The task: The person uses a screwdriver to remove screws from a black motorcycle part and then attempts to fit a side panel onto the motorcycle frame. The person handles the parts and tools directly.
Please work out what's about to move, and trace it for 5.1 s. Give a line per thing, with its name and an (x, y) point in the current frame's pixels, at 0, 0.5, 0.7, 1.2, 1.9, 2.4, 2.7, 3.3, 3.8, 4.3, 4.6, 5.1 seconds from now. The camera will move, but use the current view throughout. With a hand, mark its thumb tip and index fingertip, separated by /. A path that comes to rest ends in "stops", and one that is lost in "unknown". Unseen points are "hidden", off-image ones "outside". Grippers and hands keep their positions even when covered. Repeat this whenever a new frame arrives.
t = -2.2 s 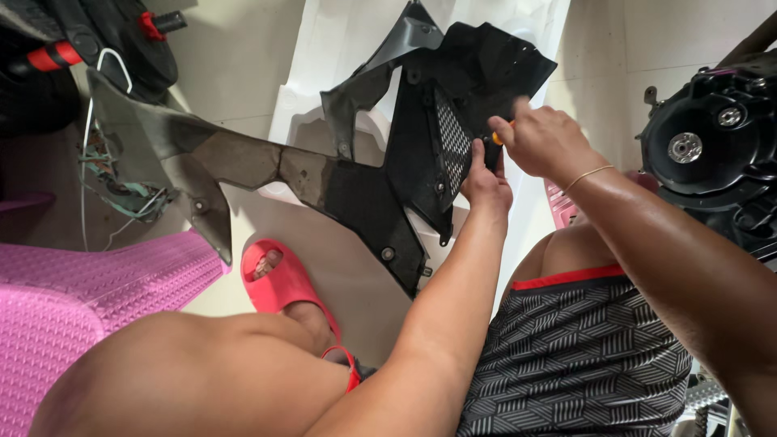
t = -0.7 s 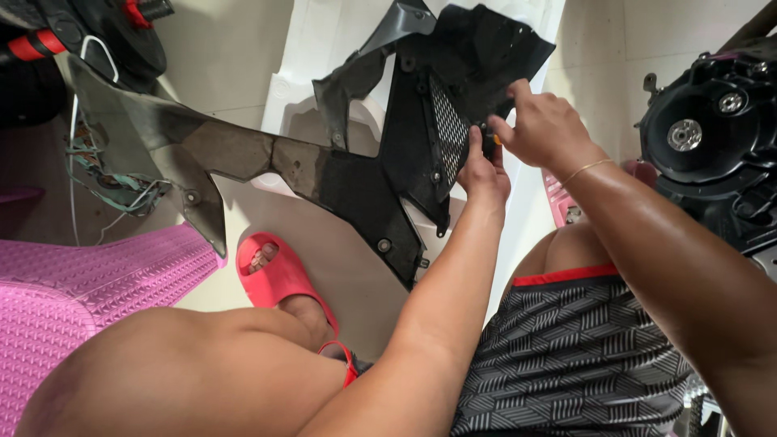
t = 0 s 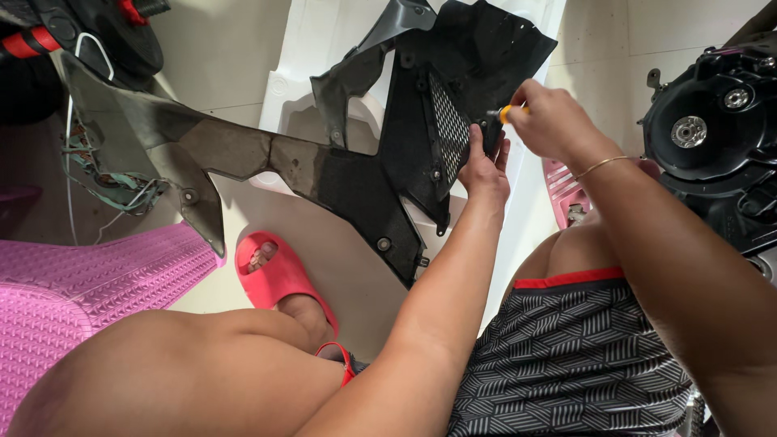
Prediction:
red and yellow stubby screwdriver: (507, 114) (510, 113) (507, 115) (499, 121) (496, 123) (502, 119) (505, 121) (509, 118) (519, 112) stops
triangular black mesh vent insert: (446, 123) (447, 121) (448, 120) (447, 119) (447, 123) (448, 119) (450, 121) (452, 121) (450, 121) (454, 125) (464, 113) (458, 115)
left hand: (475, 126)/(486, 132) (476, 126)/(488, 132) (475, 126)/(488, 133) (477, 126)/(489, 133) (476, 130)/(489, 134) (477, 129)/(484, 137) (478, 129)/(485, 133) (478, 129)/(492, 132) (475, 130)/(499, 134) (523, 190)/(510, 202) (486, 155)/(475, 89) (482, 145)/(475, 120)
right hand: (510, 108)/(518, 104) (504, 110)/(518, 105) (504, 113)/(518, 111) (503, 101)/(519, 107) (496, 106)/(526, 94) (498, 130)/(507, 75) (497, 129)/(513, 74) (489, 132)/(514, 90) (511, 121)/(519, 110) (513, 125)/(523, 108) (518, 122)/(525, 116) (518, 120)/(520, 122)

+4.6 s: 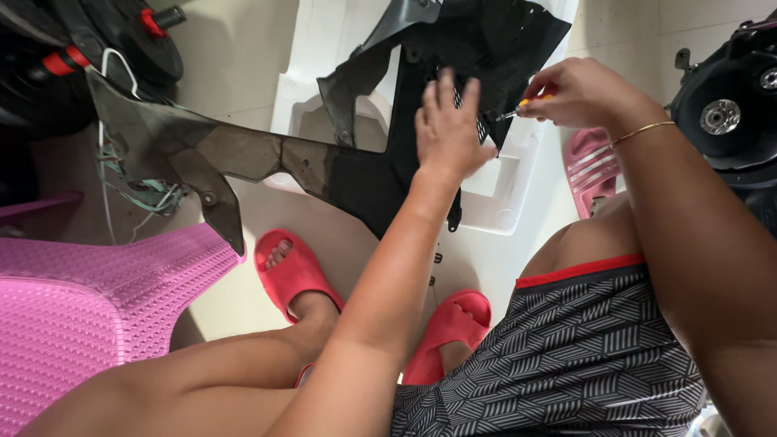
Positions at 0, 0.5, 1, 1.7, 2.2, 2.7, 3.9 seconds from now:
red and yellow stubby screwdriver: (529, 103) (526, 106) (525, 100) (527, 93) (514, 96) (511, 80) (499, 69)
triangular black mesh vent insert: (467, 107) (462, 108) (457, 103) (457, 98) (449, 93) (432, 90) outside
left hand: (490, 148)/(476, 82) (486, 138)/(477, 113) (487, 139)/(419, 73) (499, 133)/(415, 93) (495, 111)/(409, 91) (477, 101)/(396, 90) outside
right hand: (522, 113)/(530, 107) (521, 111)/(525, 113) (520, 108)/(525, 105) (521, 104)/(530, 93) (503, 111)/(515, 95) (496, 97)/(502, 85) (486, 83)/(485, 58)

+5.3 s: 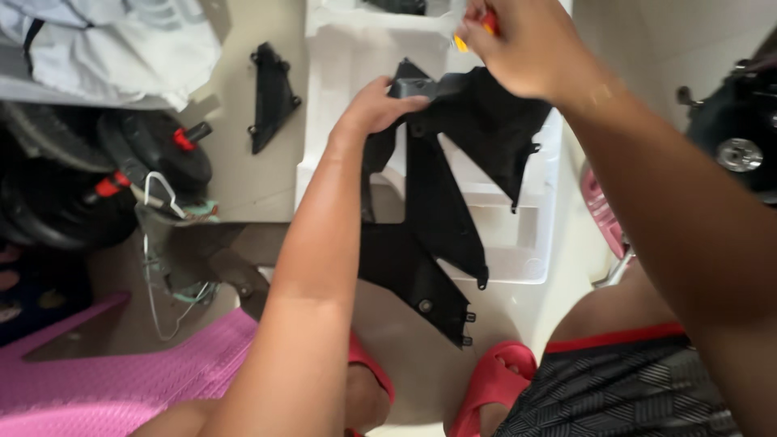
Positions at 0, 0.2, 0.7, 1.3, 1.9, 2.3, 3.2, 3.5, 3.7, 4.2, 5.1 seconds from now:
red and yellow stubby screwdriver: (474, 33) (447, 34) (510, 36) (463, 55) (439, 68) (437, 68) (437, 80) (433, 78) (429, 64) (439, 64) (432, 65)
black plastic inner cover with gray tab: (488, 103) (472, 103) (479, 97) (485, 108) (481, 114) (481, 114) (485, 119) stops
left hand: (418, 104)/(387, 75) (416, 107)/(399, 65) (410, 100)/(422, 71) (409, 113)/(399, 66) stops
right hand: (467, 34)/(475, 30) (434, 38)/(449, 26) (504, 34)/(511, 26) (459, 55)/(464, 47) (436, 68)/(445, 59) (434, 67)/(448, 62) (434, 58)/(455, 70) (431, 73)/(455, 71) (418, 77)/(424, 57) (426, 74)/(431, 53) (425, 70)/(425, 43)

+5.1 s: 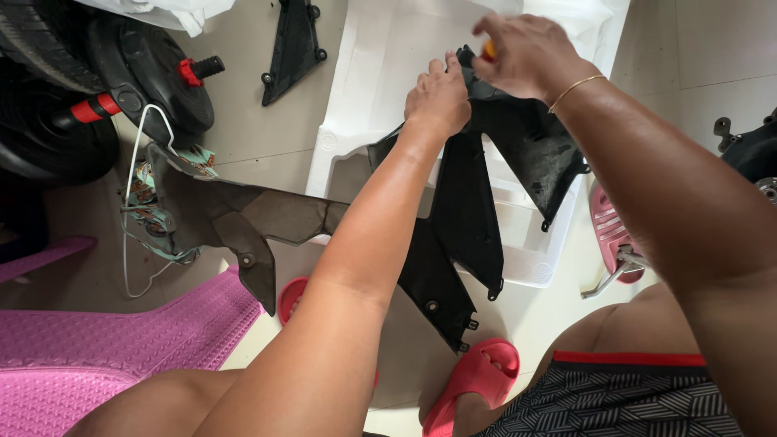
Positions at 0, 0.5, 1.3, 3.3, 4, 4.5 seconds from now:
left hand: (453, 100)/(448, 49) (453, 100)/(446, 50) (460, 102)/(447, 51) (480, 109)/(472, 56) (479, 109)/(472, 65) (481, 111)/(475, 64)
right hand: (482, 56)/(485, 26) (477, 50)/(504, 42) (478, 61)/(491, 16) (470, 63)/(479, 11) (480, 57)/(487, 33) (478, 57)/(490, 23)

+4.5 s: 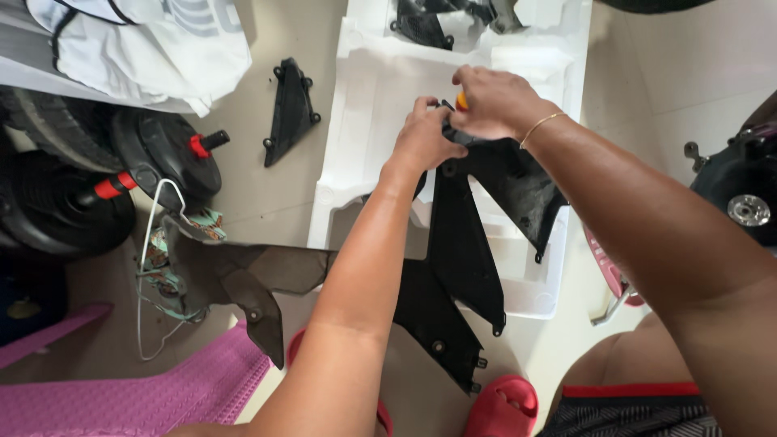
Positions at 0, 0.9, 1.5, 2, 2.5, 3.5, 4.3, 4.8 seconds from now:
red and yellow stubby screwdriver: (463, 100) (622, 126) (603, 121) (597, 133) (590, 131) (588, 124) (640, 103) (648, 104)
left hand: (464, 156)/(452, 116) (456, 119)/(455, 118) (459, 113)/(457, 120) (453, 126)/(452, 122) (454, 128)/(446, 121) (453, 125)/(453, 121) (514, 89)/(499, 86) (497, 64)/(503, 68)
right hand: (453, 111)/(461, 81) (641, 105)/(624, 110) (635, 103)/(611, 110) (624, 116)/(597, 125) (617, 117)/(588, 122) (609, 114)/(586, 121) (665, 100)/(640, 104) (672, 100)/(648, 106)

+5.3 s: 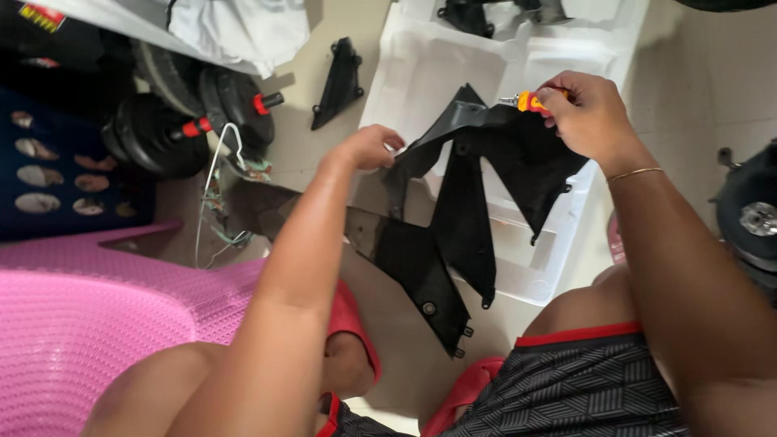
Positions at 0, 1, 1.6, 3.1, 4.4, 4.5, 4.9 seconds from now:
red and yellow stubby screwdriver: (532, 102) (407, 194) (438, 224) (580, 175) (584, 146) (578, 145) (582, 153)
black plastic inner cover with gray tab: (531, 136) (531, 136) (531, 136) (532, 132) (504, 50) (515, 35) (463, 4)
left hand: (392, 163)/(404, 146) (389, 211)/(387, 186) (397, 178)/(390, 170) (432, 136)/(435, 134) (444, 94)/(428, 54) (451, 80)/(432, 38) (424, 47)/(386, 14)
right hand: (544, 93)/(537, 98) (401, 202)/(415, 191) (435, 228)/(445, 220) (551, 186)/(566, 186) (566, 153)/(586, 162) (559, 149)/(576, 157) (560, 155)/(576, 163)

